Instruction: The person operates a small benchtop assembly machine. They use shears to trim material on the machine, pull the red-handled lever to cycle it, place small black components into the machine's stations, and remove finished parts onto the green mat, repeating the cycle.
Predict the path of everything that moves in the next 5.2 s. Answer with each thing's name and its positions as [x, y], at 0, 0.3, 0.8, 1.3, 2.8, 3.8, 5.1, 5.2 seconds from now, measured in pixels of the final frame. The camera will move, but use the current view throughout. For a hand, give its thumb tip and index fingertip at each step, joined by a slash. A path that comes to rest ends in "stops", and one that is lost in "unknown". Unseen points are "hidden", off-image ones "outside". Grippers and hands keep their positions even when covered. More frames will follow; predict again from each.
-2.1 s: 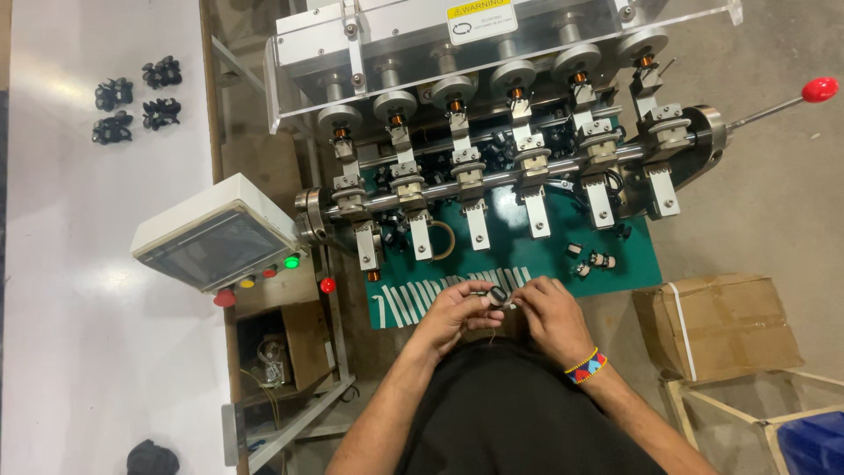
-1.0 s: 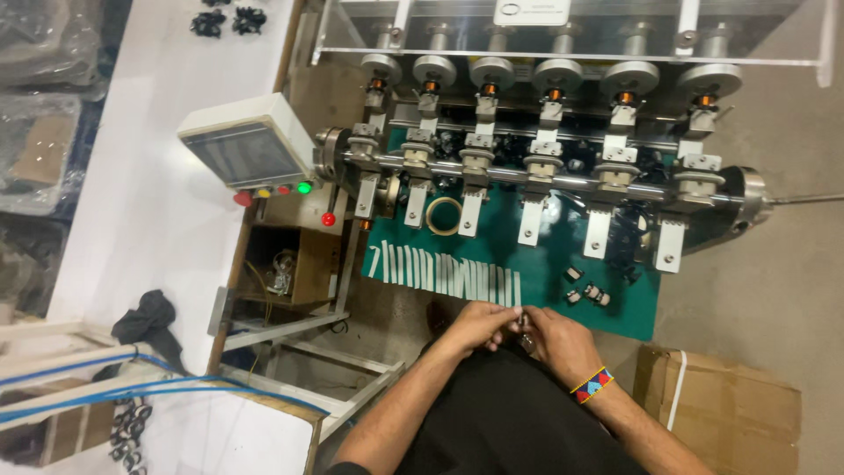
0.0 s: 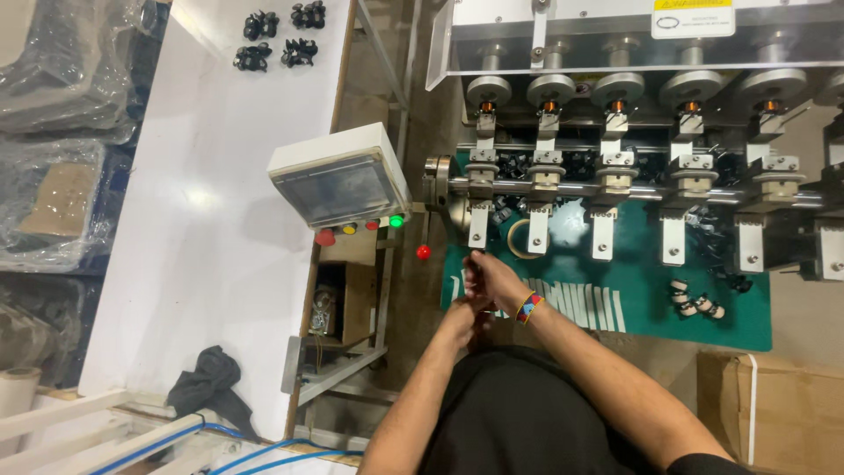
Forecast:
copper-wound coil bobbin: [475, 260] [513, 320] [571, 290] [623, 295] [583, 293] [614, 321] hidden hidden
white tape strip: [618, 310] [618, 310] [618, 310] [618, 310] [575, 312] [591, 319] hidden hidden
left hand: [493, 284]/[494, 288] [508, 328]/[509, 301] [561, 300]/[564, 279] [606, 306]/[599, 283] [566, 306]/[569, 284] [598, 339]/[609, 283] [524, 244]/[505, 232] [528, 237]/[500, 209]
right hand: [466, 241]/[455, 256] [515, 300]/[523, 330] [589, 337]/[581, 341] [607, 332]/[605, 342] [596, 339]/[595, 343] [620, 316]/[620, 312] [673, 362]/[676, 348] [669, 375]/[673, 362]

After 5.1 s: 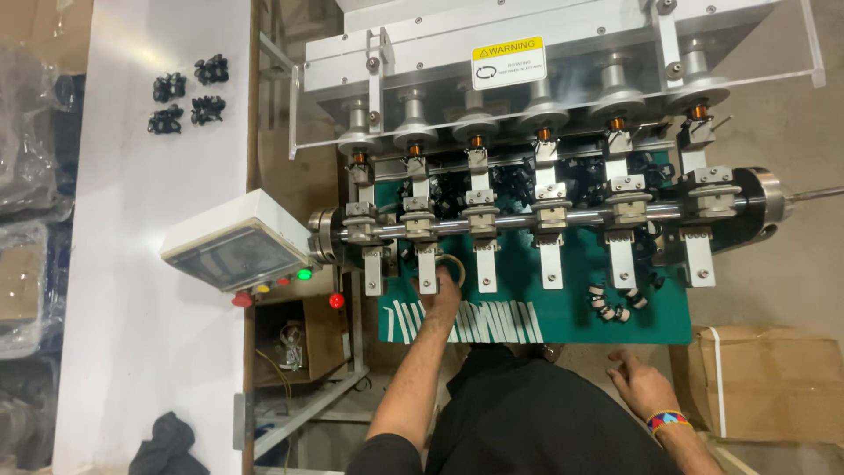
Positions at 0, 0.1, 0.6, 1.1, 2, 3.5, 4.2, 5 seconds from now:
handful of black bobbins: hidden hidden hidden hidden hidden [459, 319] [511, 333] [601, 352]
left hand: [450, 264]/[432, 253] [454, 256]/[422, 233] [496, 217]/[463, 186] [549, 263]/[531, 219] [529, 256]/[513, 234] [446, 291]/[480, 289] [522, 309]/[540, 313] [613, 340]/[614, 324]
right hand: [601, 363]/[605, 347] [600, 376]/[605, 361] [607, 397]/[612, 394] [598, 399]/[600, 397] [604, 407]/[605, 409] [508, 273]/[510, 252] [535, 334]/[522, 286] [666, 298]/[651, 286]

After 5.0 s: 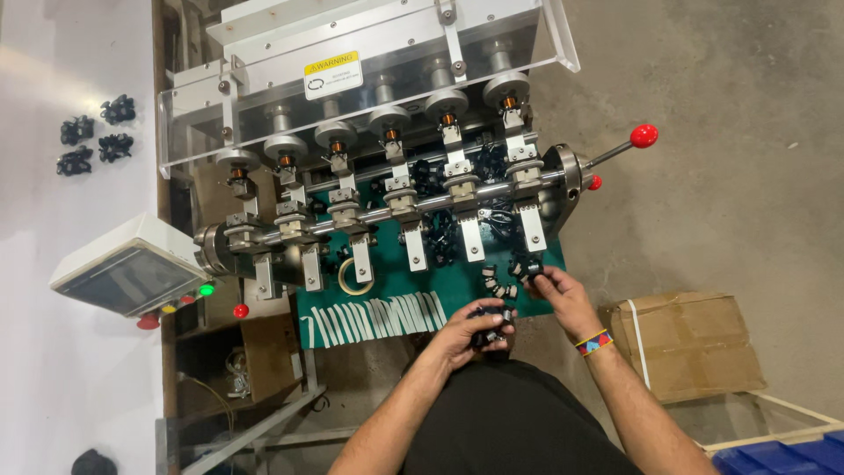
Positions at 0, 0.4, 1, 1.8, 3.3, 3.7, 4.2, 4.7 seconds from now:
empty black bobbin: hidden hidden [483, 291] [480, 270] stops
empty black bobbin: hidden hidden hidden hidden hidden [398, 312] [380, 301] [384, 290]
handful of black bobbins: [491, 327] [473, 318] [471, 316] [444, 317] [412, 329] [402, 322] [385, 328] [369, 337]
left hand: [497, 315]/[502, 301] [479, 302]/[480, 292] [473, 288]/[478, 288] [453, 301]/[453, 293] [415, 311]/[414, 302] [404, 305]/[408, 307] [385, 296]/[395, 310] [371, 315]/[387, 306]
right hand: [532, 270]/[523, 261] [535, 248]/[522, 255] [485, 295]/[474, 278] [481, 258]/[470, 264] [432, 271]/[433, 267] [439, 266]/[435, 268] [392, 300]/[393, 289] [393, 284]/[390, 283]

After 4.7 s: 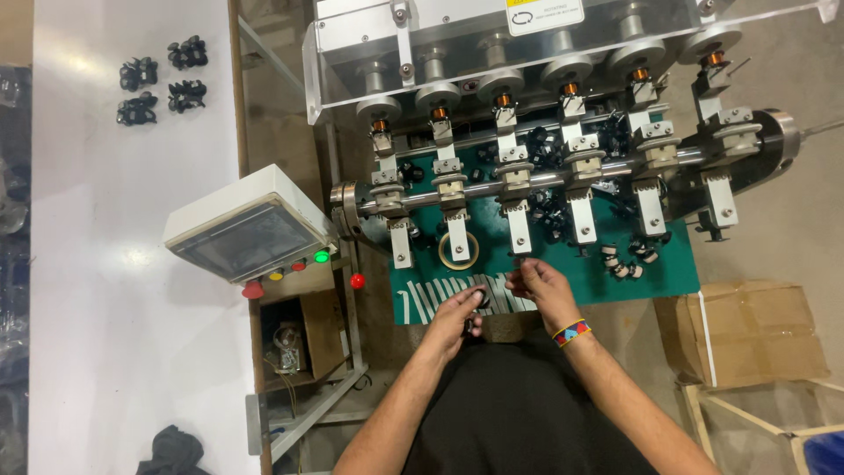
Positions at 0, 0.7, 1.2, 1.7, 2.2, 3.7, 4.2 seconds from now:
bunch of taped coils: [628, 263] [628, 263] [628, 263] [628, 263] [628, 263] [585, 252] [461, 353]
empty black bobbin: [481, 300] [463, 270] stops
empty black bobbin: hidden [440, 312] [435, 299] [406, 276] stops
left hand: [481, 291]/[487, 282] [442, 299]/[449, 295] [432, 284]/[433, 277] [400, 294]/[409, 296] [433, 347]/[429, 344] [469, 411]/[459, 425] [454, 404]/[451, 405]
right hand: [516, 259]/[506, 258] [467, 261]/[459, 262] [436, 303]/[431, 286] [415, 270]/[411, 269] [493, 281]/[504, 263] [574, 259]/[569, 240] [461, 365]/[445, 348]

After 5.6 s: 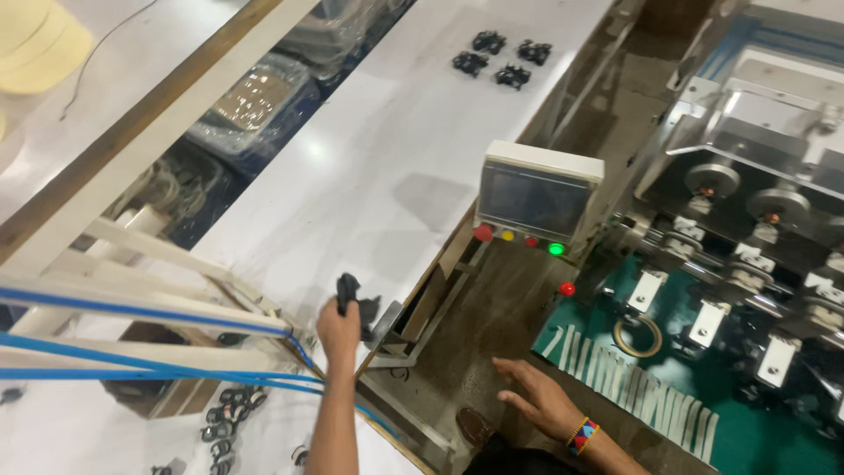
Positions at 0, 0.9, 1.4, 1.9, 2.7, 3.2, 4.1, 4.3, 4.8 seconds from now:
dark grey cloth: [355, 303] [824, 440] outside [738, 474] outside [757, 471] outside outside [792, 468]
left hand: [353, 298]/[348, 298] outside/[778, 429] outside/[799, 451] [736, 429]/[711, 433] outside/[774, 451] [752, 440]/[744, 452] outside [696, 472]/[681, 444] [646, 470]/[632, 452]
right hand: [502, 397]/[498, 360] [752, 414]/[740, 414] [829, 460]/[749, 425] [759, 461]/[699, 431] [709, 451]/[700, 447] [718, 461]/[699, 467] outside outside [753, 460]/[747, 418]

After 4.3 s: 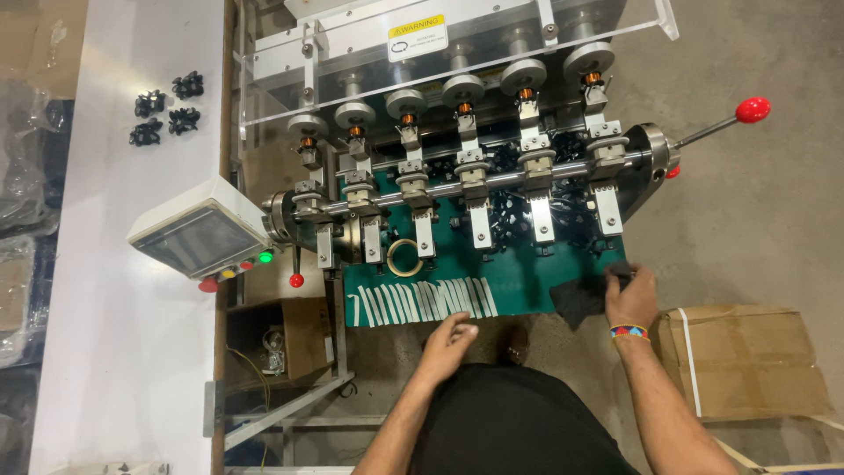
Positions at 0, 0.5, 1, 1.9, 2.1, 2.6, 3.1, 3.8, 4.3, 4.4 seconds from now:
dark grey cloth: [584, 297] [526, 276] [529, 286] [148, 401] [145, 416] hidden hidden hidden hidden hidden
roll of masking tape: [405, 257] [405, 257] [405, 257] [405, 257] [423, 258] [473, 323] [552, 345] [540, 342] stops
white tape strip: hidden hidden hidden hidden hidden hidden [540, 320] [533, 302] stops
left hand: [478, 329]/[472, 311] [453, 354]/[449, 343] [454, 343]/[447, 329] [182, 408]/[127, 407] [298, 337]/[285, 326] [466, 328]/[464, 311] [540, 308]/[531, 297] [531, 288]/[528, 265] [527, 311]/[518, 301] [527, 294]/[520, 283]
right hand: [596, 260]/[624, 253] [514, 286]/[493, 260] [505, 285]/[497, 262] [412, 266]/[410, 253] [421, 274]/[424, 265] [467, 339]/[473, 328] [543, 325]/[534, 339] [520, 324]/[525, 338] [524, 323]/[516, 333] [533, 319]/[519, 334]

